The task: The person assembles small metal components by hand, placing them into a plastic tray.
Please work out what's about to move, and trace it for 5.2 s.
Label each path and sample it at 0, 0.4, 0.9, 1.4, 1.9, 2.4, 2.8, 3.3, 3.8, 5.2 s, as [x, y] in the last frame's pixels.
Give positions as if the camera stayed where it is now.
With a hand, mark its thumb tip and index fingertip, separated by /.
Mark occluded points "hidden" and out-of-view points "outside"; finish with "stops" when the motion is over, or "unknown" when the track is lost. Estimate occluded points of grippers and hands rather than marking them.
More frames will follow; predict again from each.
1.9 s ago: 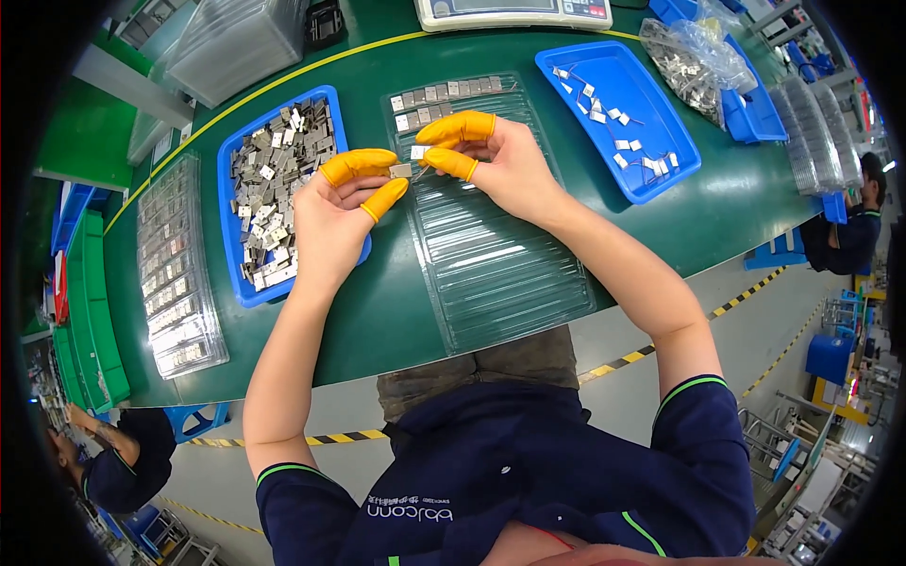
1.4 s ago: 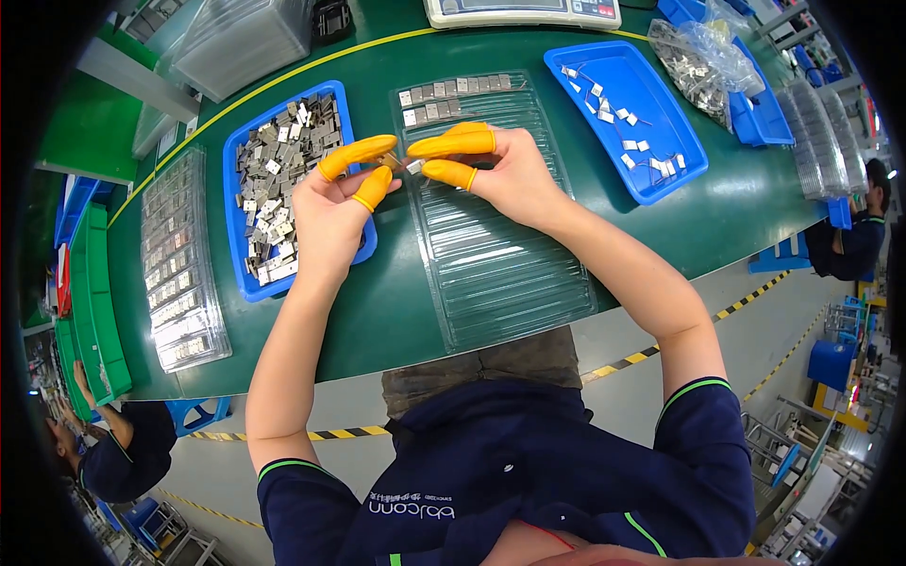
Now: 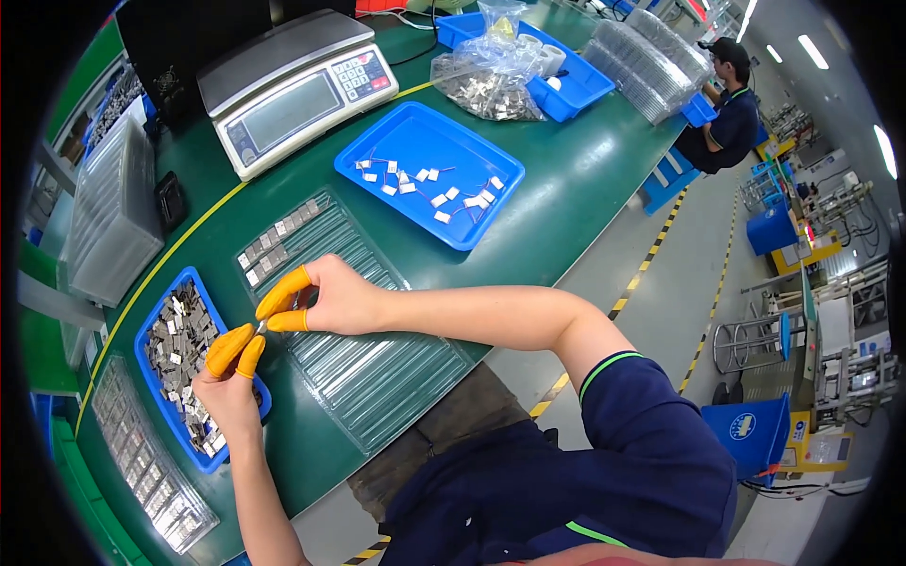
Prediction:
small metal shell: [259, 330] [252, 331] [259, 332] [259, 323] [274, 340] [280, 348] [270, 340] [259, 330] [287, 245] [292, 244]
small white component with wire: [263, 325] [259, 327] [265, 326] [271, 321] [289, 338] [289, 345] hidden hidden hidden hidden
left hand: [254, 348]/[243, 330] [249, 346]/[235, 332] [257, 345]/[248, 333] [253, 337]/[248, 324] [265, 349]/[255, 332] [276, 361]/[261, 342] [261, 336]/[257, 337] [268, 340]/[262, 339] [298, 350]/[292, 334] [313, 360]/[310, 340]
right hand: [275, 330]/[262, 315] [272, 334]/[260, 315] [278, 326]/[271, 311] [280, 321]/[274, 311] [298, 347]/[273, 324] [300, 355]/[281, 337] [284, 333]/[265, 314] [296, 327]/[276, 316] [312, 236]/[297, 227] [309, 244]/[301, 232]

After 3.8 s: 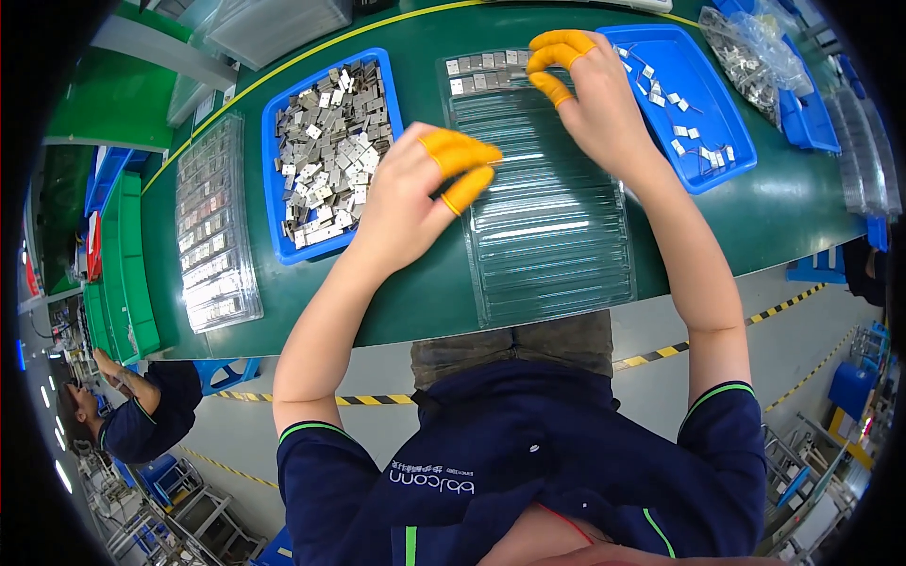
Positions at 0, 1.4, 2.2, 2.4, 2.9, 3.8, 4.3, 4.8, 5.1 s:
small metal shell: hidden hidden hidden hidden hidden hidden hidden [379, 107] [451, 128]
small white component with wire: hidden hidden hidden hidden hidden hidden hidden [548, 64] [472, 121]
left hand: [482, 180]/[485, 162] [489, 200]/[500, 179] [364, 133]/[361, 114] [366, 140]/[361, 119] [362, 134]/[353, 122] [319, 120]/[313, 111] [339, 137]/[331, 123] [376, 119]/[373, 106] [442, 141]/[434, 113]
right hand: [549, 85]/[539, 67] [536, 91]/[530, 76] [637, 53]/[636, 44] [640, 69]/[636, 56] [642, 50]/[647, 39] [560, 75]/[556, 55] [563, 77]/[555, 60] [558, 72]/[559, 53] [493, 126]/[490, 103]

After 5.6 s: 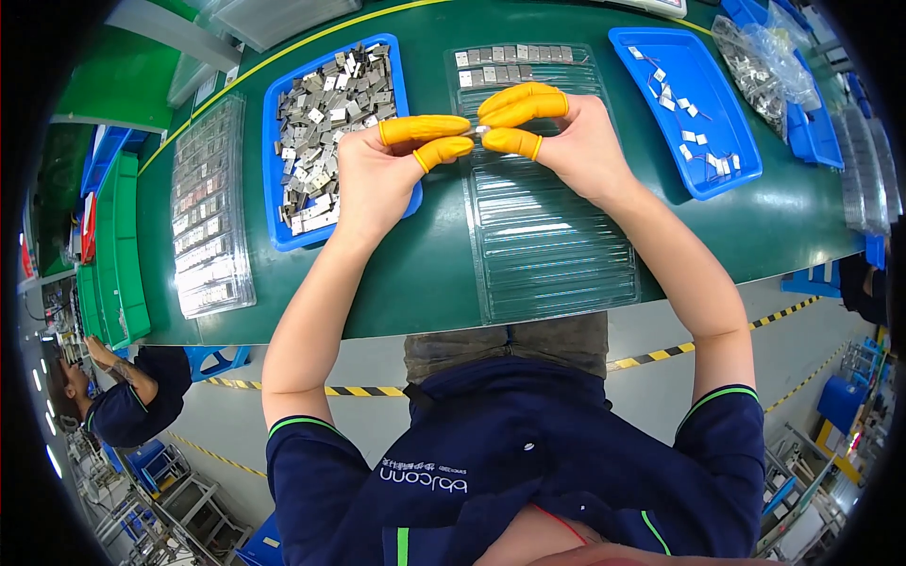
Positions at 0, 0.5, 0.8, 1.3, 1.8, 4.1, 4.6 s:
small metal shell: [470, 132] [483, 164] [505, 92] [536, 72] [535, 72] [552, 70] [563, 61]
small white component with wire: [481, 130] [490, 163] hidden hidden hidden hidden hidden
left hand: [456, 143]/[455, 123] [463, 166]/[472, 146] [485, 159]/[480, 113] [492, 178]/[490, 160] stops
right hand: [494, 143]/[490, 121] [496, 179]/[488, 153] [526, 100]/[526, 81] [567, 74]/[566, 59] [564, 73]/[555, 60] [567, 79]/[571, 68] [565, 67]/[570, 53]

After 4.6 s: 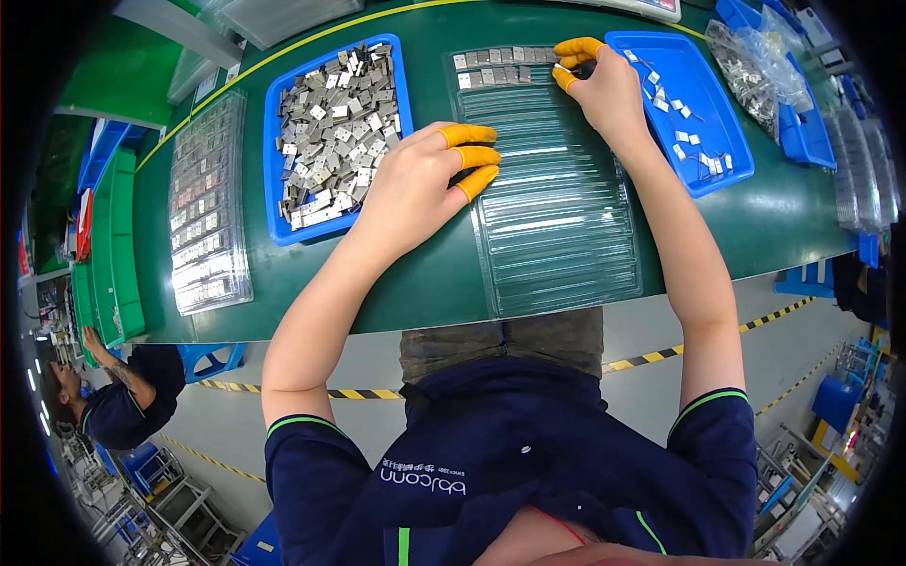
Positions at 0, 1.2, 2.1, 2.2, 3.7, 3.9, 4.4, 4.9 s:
small metal shell: [558, 64] [460, 128] [436, 119] [442, 123] [480, 99] [550, 66] [535, 75] [540, 73]
left hand: [483, 176]/[490, 156] [462, 152]/[454, 152] [445, 144]/[438, 157] [448, 142]/[445, 157] [452, 140]/[464, 155] [475, 160]/[475, 158] [486, 179]/[476, 170] [479, 168]/[472, 159]
right hand: [559, 70]/[564, 56] [491, 142]/[480, 126] [520, 104]/[517, 84] [492, 132]/[493, 110] [510, 108]/[510, 92] [578, 75]/[569, 58] [563, 84]/[561, 66] unknown

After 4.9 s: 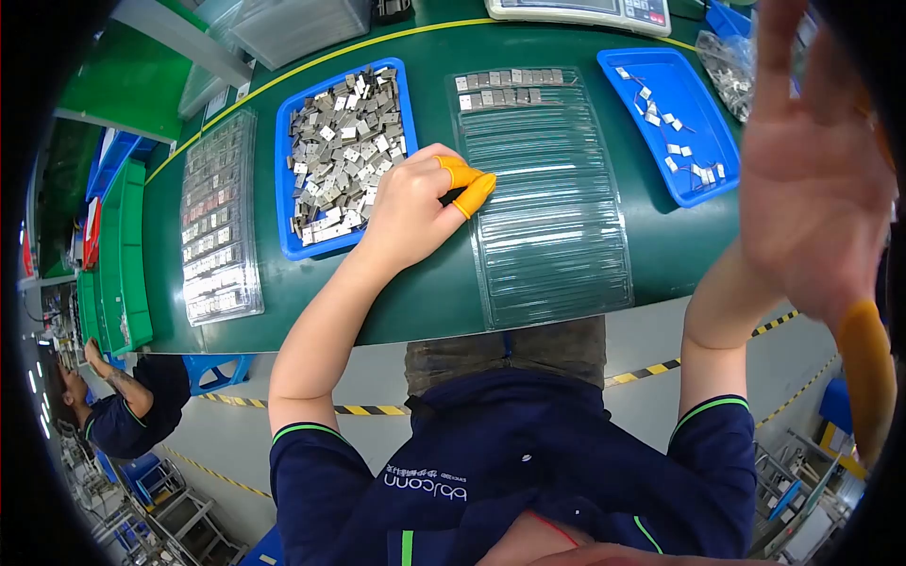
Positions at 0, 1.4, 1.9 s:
left hand: [476, 193]/[470, 185] [342, 147]/[328, 139] [328, 128]/[319, 115]
right hand: [778, 58]/outside [637, 104]/[629, 81] [636, 82]/[641, 66]

